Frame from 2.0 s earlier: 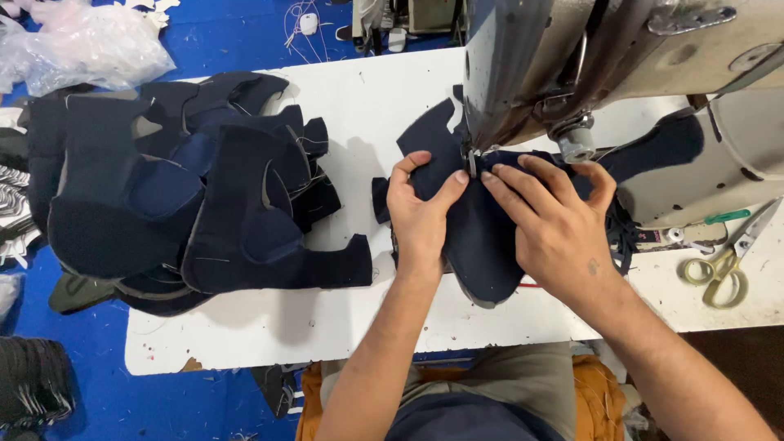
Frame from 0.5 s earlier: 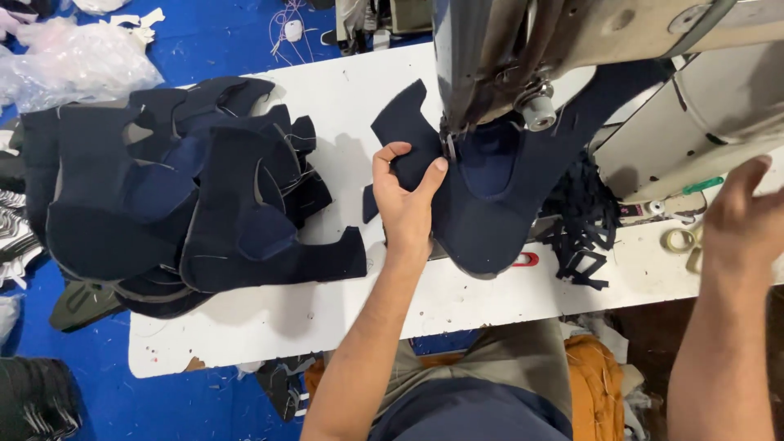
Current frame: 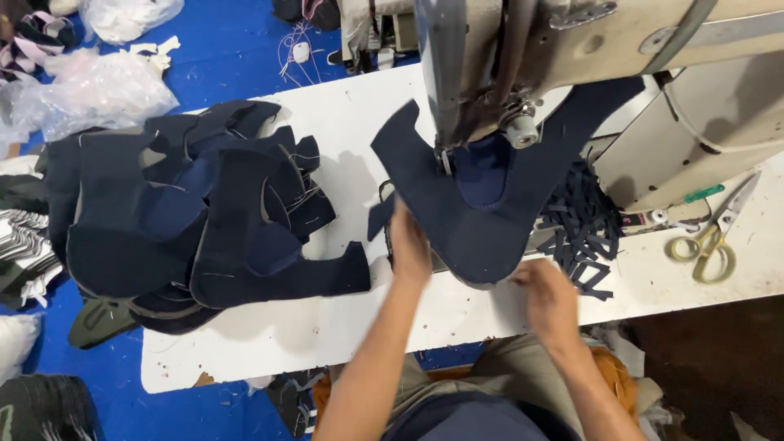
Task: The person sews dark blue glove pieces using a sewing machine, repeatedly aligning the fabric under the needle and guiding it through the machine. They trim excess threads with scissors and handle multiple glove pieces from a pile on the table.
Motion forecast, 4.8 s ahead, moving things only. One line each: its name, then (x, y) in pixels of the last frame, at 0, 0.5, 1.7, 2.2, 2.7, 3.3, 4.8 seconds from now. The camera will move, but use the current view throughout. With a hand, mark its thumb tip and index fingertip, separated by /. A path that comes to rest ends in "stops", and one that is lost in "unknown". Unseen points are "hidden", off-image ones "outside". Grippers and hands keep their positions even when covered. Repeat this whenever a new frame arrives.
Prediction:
navy U-shaped fabric piece: (381, 216) (357, 70) (345, 80) hidden hidden hidden hidden
red thread snips: (517, 279) (542, 135) (514, 274) (508, 268) stops
small dark fabric strip: hidden hidden hidden hidden (610, 285) (457, 296) (462, 303)
left hand: (401, 200)/(423, 183) (402, 122)/(416, 118) (408, 275)/(411, 267) (415, 285)/(416, 279) (613, 339)/(623, 331) (451, 306)/(448, 294) (455, 308)/(453, 304)
right hand: (528, 280)/(519, 270) (539, 153)/(567, 132) (507, 275)/(516, 261) (534, 179)/(537, 163) (611, 297)/(616, 290) (472, 302)/(469, 290) (477, 306)/(479, 296)

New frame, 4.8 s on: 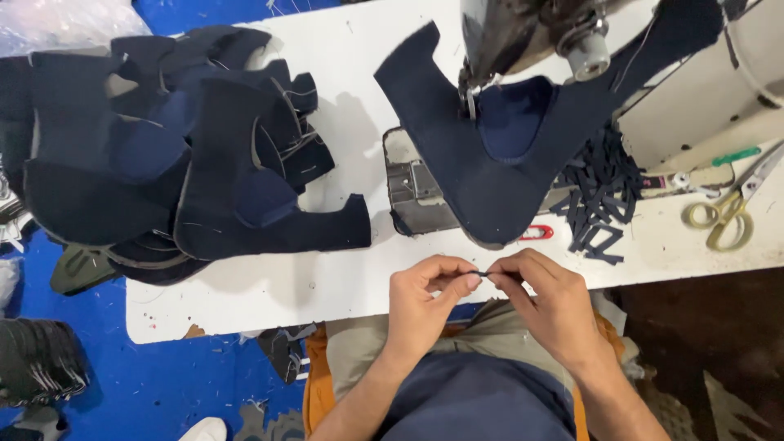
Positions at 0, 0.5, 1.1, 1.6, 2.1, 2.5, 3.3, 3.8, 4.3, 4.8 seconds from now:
navy U-shaped fabric piece: (505, 174) (471, 174) (471, 169) (473, 172) (503, 154) (509, 168) stops
small dark fabric strip: (480, 273) (470, 144) (465, 131) (465, 125) hidden hidden hidden hidden hidden hidden
small dark fabric strip: hidden hidden hidden hidden hidden hidden (512, 243) (478, 251) (478, 259) (441, 184)
left hand: (473, 278)/(470, 273) (457, 147)/(454, 144) (460, 136)/(457, 137) (454, 129)/(428, 113) (459, 115)/(431, 96) (468, 132)/(441, 108) (461, 266)/(458, 257) (472, 261)/(471, 253) (472, 264)/(469, 255) (435, 191)/(431, 187)
right hand: (497, 276)/(500, 266) (485, 165)/(490, 157) (485, 169)/(477, 134) (493, 158)/(479, 125) (750, 127)/(768, 96) outside (519, 246)/(523, 237) (487, 261)/(482, 255) (487, 265)/(484, 256) (557, 184)/(561, 157)

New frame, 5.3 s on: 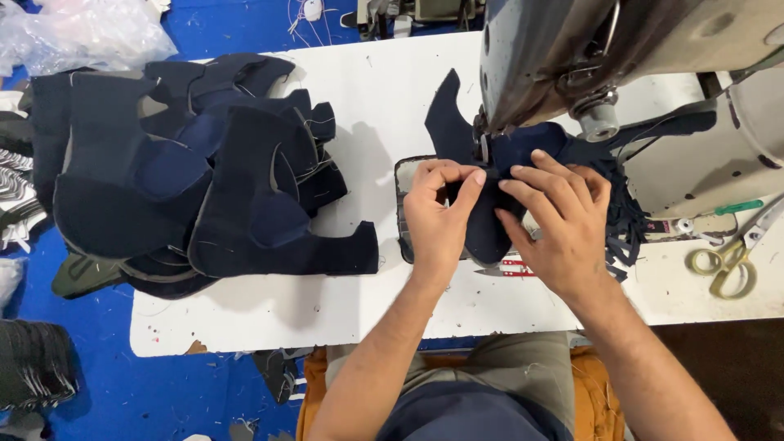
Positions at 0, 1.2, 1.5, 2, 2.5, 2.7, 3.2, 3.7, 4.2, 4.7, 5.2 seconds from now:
navy U-shaped fabric piece: (490, 198) (515, 180) (519, 187) (516, 190) (516, 190) (516, 190) (516, 190) (516, 190) (516, 190) (495, 183) (506, 177)
small dark fabric strip: hidden hidden hidden hidden hidden (482, 298) (481, 291) (485, 296) (462, 221) (472, 177) (464, 92)
left hand: (479, 175)/(476, 175) (475, 152)/(453, 135) (478, 163)/(456, 144) (438, 276)/(430, 263) (449, 284)/(445, 278) (469, 296)/(470, 290) (480, 304)/(479, 295) (480, 301)/(478, 294) (451, 223)/(451, 215) (462, 177)/(461, 176) (458, 90)/(461, 95)

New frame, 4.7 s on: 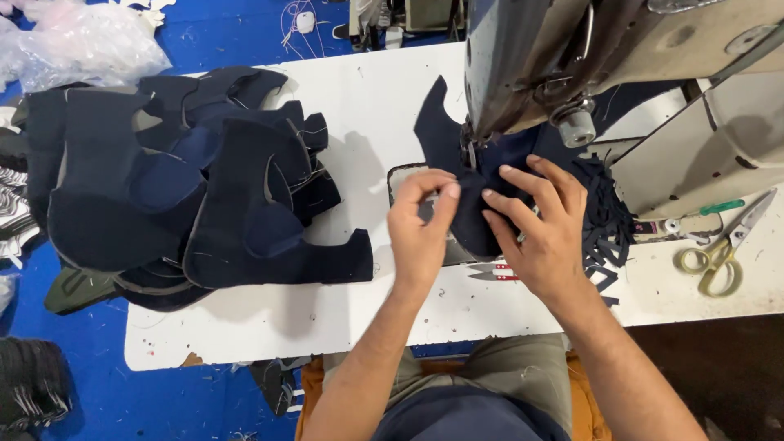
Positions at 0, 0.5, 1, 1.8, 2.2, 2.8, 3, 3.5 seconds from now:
small dark fabric strip: (461, 185) (451, 104) (448, 117) (479, 176) stops
left hand: (451, 185)/(450, 184) (445, 102)/(448, 107) (436, 117)/(442, 121) (472, 178)/(469, 177) stops
right hand: (490, 213)/(489, 195) (496, 215)/(499, 191) (511, 205)/(508, 188) (504, 215)/(486, 189) (501, 215)/(492, 175) (507, 214)/(502, 184) stops

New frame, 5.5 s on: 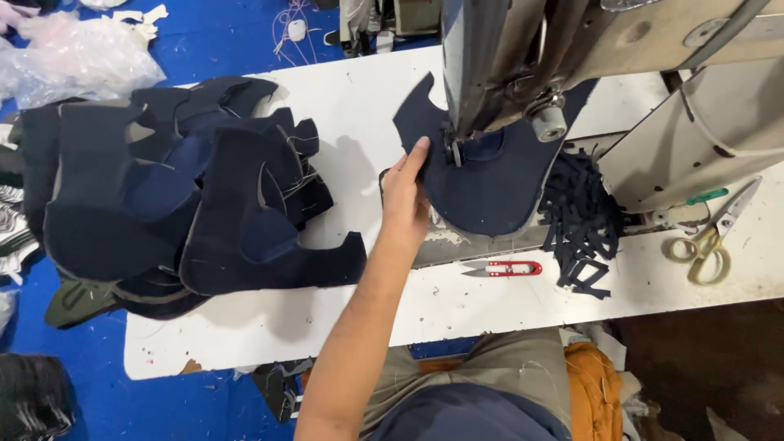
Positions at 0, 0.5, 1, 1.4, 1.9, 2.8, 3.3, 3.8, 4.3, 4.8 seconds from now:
navy U-shaped fabric piece: (488, 174) (391, 96) (366, 198) stops
navy U-shaped fabric piece: (238, 239) (238, 239) (238, 239) (206, 271) (308, 320) (491, 218) stops
small dark fabric strip: hidden hidden hidden hidden hidden hidden hidden (469, 295) (449, 285) (450, 291)
left hand: (421, 142)/(432, 144) (410, 107)/(403, 109) (377, 185)/(347, 169) (228, 263)/(189, 254) (290, 297)/(266, 290) (394, 216)/(409, 210) (410, 275)/(408, 270) (447, 293)/(443, 281) stops

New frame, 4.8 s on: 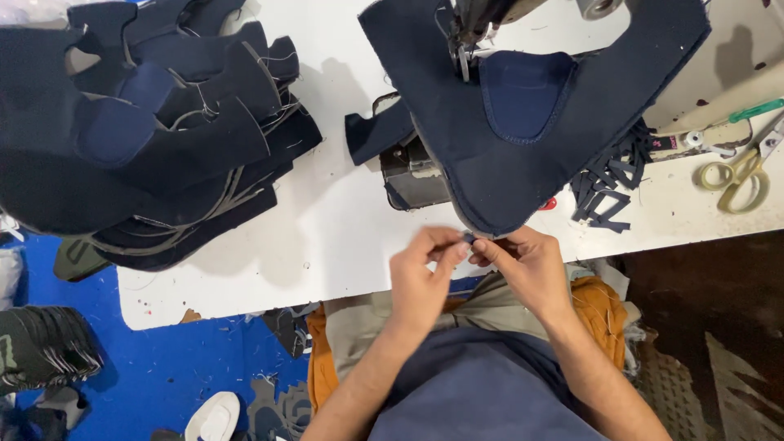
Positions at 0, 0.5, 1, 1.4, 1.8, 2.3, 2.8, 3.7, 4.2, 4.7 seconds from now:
navy U-shaped fabric piece: (514, 152) (514, 152) (491, 142) (487, 137) (488, 145) (481, 143) (478, 144) (508, 136) (510, 150) (511, 153)
red thread snips: (549, 203) (549, 203) (549, 203) (549, 203) (549, 203) (549, 203) (549, 203) (549, 203) (549, 203) (614, 210)
small dark fabric strip: (469, 239) (471, 245) (468, 123) (485, 92) (482, 93) (475, 89) hidden hidden hidden hidden
left hand: (461, 244)/(459, 231) (454, 247)/(451, 242) (454, 120)/(449, 118) (472, 97)/(468, 94) (470, 98)/(464, 97) (464, 93)/(424, 74) (452, 89)/(414, 76) (451, 77)/(416, 61) (441, 106)/(410, 81) (416, 66)/(436, 68)
right hand: (481, 243)/(477, 235) (509, 243)/(506, 233) (502, 142)/(497, 98) (497, 146)/(506, 103) (494, 151)/(500, 94) (500, 143)/(490, 89) (497, 130)/(483, 85) outside outside (624, 193)/(611, 194)

